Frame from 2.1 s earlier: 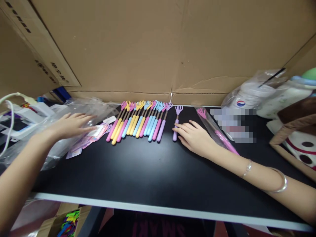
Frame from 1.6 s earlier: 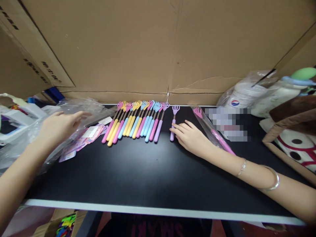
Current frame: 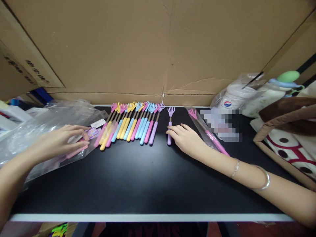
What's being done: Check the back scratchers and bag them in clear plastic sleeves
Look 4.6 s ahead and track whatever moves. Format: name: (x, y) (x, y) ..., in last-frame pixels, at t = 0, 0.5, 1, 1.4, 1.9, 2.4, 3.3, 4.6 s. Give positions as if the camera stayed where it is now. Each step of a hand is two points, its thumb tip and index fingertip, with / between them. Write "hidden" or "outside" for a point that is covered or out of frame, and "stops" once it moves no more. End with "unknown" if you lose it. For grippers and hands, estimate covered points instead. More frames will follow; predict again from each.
clear plastic sleeve: (73, 151) (62, 158) (81, 139) (147, 132) (159, 113) (149, 109) (142, 108) (142, 131)
left hand: (89, 141)/(86, 141) (76, 154)/(80, 140) (87, 124)/(86, 124) (155, 122)/(157, 121) (155, 107)/(153, 110) (138, 102)/(140, 107) (104, 72)/(93, 73) (167, 138)/(166, 129)
right hand: (176, 136)/(168, 133) (176, 135)/(169, 134) (176, 136)/(168, 134) (174, 129)/(171, 129) (178, 141)/(168, 130) (191, 115)/(180, 121) (175, 125)/(177, 124) (173, 127)/(175, 123)

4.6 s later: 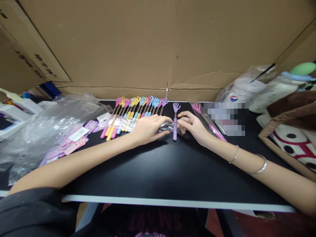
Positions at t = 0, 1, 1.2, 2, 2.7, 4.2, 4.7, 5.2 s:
purple back scratcher: (175, 120) (187, 131) (190, 130) (204, 111) (197, 122) (190, 125) (187, 126) (186, 122)
clear plastic sleeve: (146, 124) (145, 124) (146, 124) (144, 124) (144, 122) (143, 122) (142, 120) (142, 116)
left hand: (171, 132)/(170, 122) (166, 129)/(168, 120) (167, 129)/(169, 120) (165, 128)/(166, 120) (164, 127)/(165, 115) (165, 128)/(167, 118) (166, 130)/(170, 120) (164, 127)/(167, 111)
right hand: (177, 120)/(179, 117) (181, 123)/(185, 123) (183, 125)/(184, 121) (194, 108)/(192, 114) (186, 125)/(185, 125) (182, 127)/(181, 127) (179, 129)/(181, 131) (179, 126)/(179, 125)

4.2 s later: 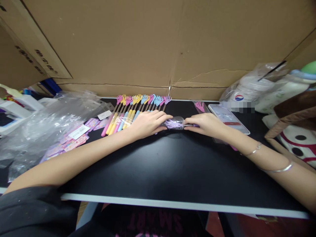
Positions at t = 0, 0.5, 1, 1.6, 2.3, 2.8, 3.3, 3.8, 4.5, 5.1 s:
purple back scratcher: (194, 124) (190, 126) (189, 122) (187, 122) (183, 124) (174, 118) (172, 114) (169, 118) (175, 113) (174, 114)
clear plastic sleeve: (144, 120) (143, 119) (144, 115) (147, 114) (145, 112) (139, 106) (140, 106) (146, 115) (159, 110) (159, 112)
left hand: (167, 128)/(170, 117) (169, 130)/(173, 119) (166, 126)/(170, 110) (161, 121)/(165, 111) (163, 124)/(168, 114) (157, 115)/(159, 108) (161, 118)/(162, 109) (168, 126)/(172, 114) (154, 116)/(159, 103) (157, 119)/(161, 107)
right hand: (185, 127)/(183, 126) (181, 128)/(184, 130) (182, 125)/(182, 124) (184, 124)/(180, 122) (180, 127)/(178, 124) (186, 125)/(186, 124) (187, 118)/(185, 117) (182, 123)/(181, 120) (190, 116)/(190, 113) (189, 118)/(188, 115)

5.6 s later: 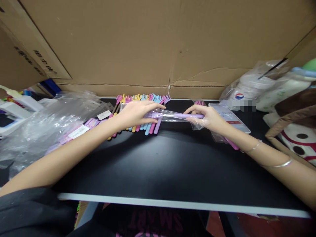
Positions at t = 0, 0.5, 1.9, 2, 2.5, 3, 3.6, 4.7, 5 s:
purple back scratcher: (172, 115) (173, 116) (170, 118) (168, 118) (161, 114) (160, 115) (160, 110) (170, 97) (174, 106)
clear plastic sleeve: (161, 115) (167, 116) (172, 118) (172, 118) (169, 114) (172, 116) (168, 109) (176, 97) (176, 113)
left hand: (159, 121)/(163, 108) (146, 119)/(147, 115) (153, 119)/(156, 117) (152, 118)/(155, 115) (146, 114)/(148, 111) (148, 118)/(150, 113) (147, 113)/(148, 111) (156, 100)/(155, 96) (170, 98)/(170, 95)
right hand: (186, 119)/(185, 116) (189, 117)/(189, 114) (184, 118)/(183, 117) (185, 117)/(183, 116) (190, 113)/(185, 111) (189, 115)/(185, 113) (188, 114)/(186, 107) (209, 95)/(204, 89) (185, 131)/(181, 133)

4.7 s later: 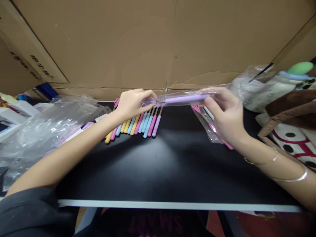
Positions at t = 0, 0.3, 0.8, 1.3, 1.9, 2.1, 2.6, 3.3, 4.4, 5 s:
purple back scratcher: (167, 101) (170, 109) (171, 120) stops
clear plastic sleeve: (173, 100) (173, 115) (172, 124) (173, 122) (171, 121) stops
left hand: (154, 103)/(153, 100) (167, 101)/(167, 98) (168, 116)/(174, 112) (168, 139)/(170, 131) (170, 145)/(166, 140) (170, 140)/(168, 138) (170, 136)/(168, 135) (169, 133)/(164, 131) stops
right hand: (203, 99)/(199, 94) (182, 134)/(178, 135) (172, 140)/(174, 142) (172, 141)/(174, 139) (173, 141)/(175, 140) (175, 139)/(174, 140) (175, 136)/(179, 139) (173, 137)/(178, 135) (173, 135)/(173, 133) (174, 135)/(174, 134)

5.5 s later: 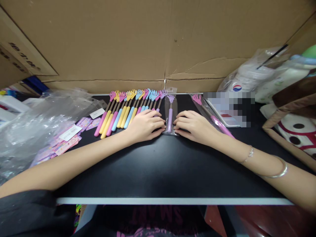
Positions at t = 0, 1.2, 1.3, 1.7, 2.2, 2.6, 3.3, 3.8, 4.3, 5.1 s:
left hand: (165, 127)/(164, 126) (162, 127)/(168, 121) (162, 126)/(167, 122) (162, 127)/(168, 121) (163, 127)/(168, 122) (164, 128)/(168, 122) (163, 128)/(170, 123) (165, 129)/(170, 125) (164, 129)/(168, 126) (163, 132)/(167, 128)
right hand: (175, 129)/(174, 130) (178, 126)/(169, 124) (177, 127)/(169, 125) (178, 129)/(170, 125) (178, 128)/(172, 125) (174, 133)/(173, 132) (176, 126)/(178, 126) (179, 124)/(175, 127) (179, 125)/(172, 128) (181, 127)/(173, 128)

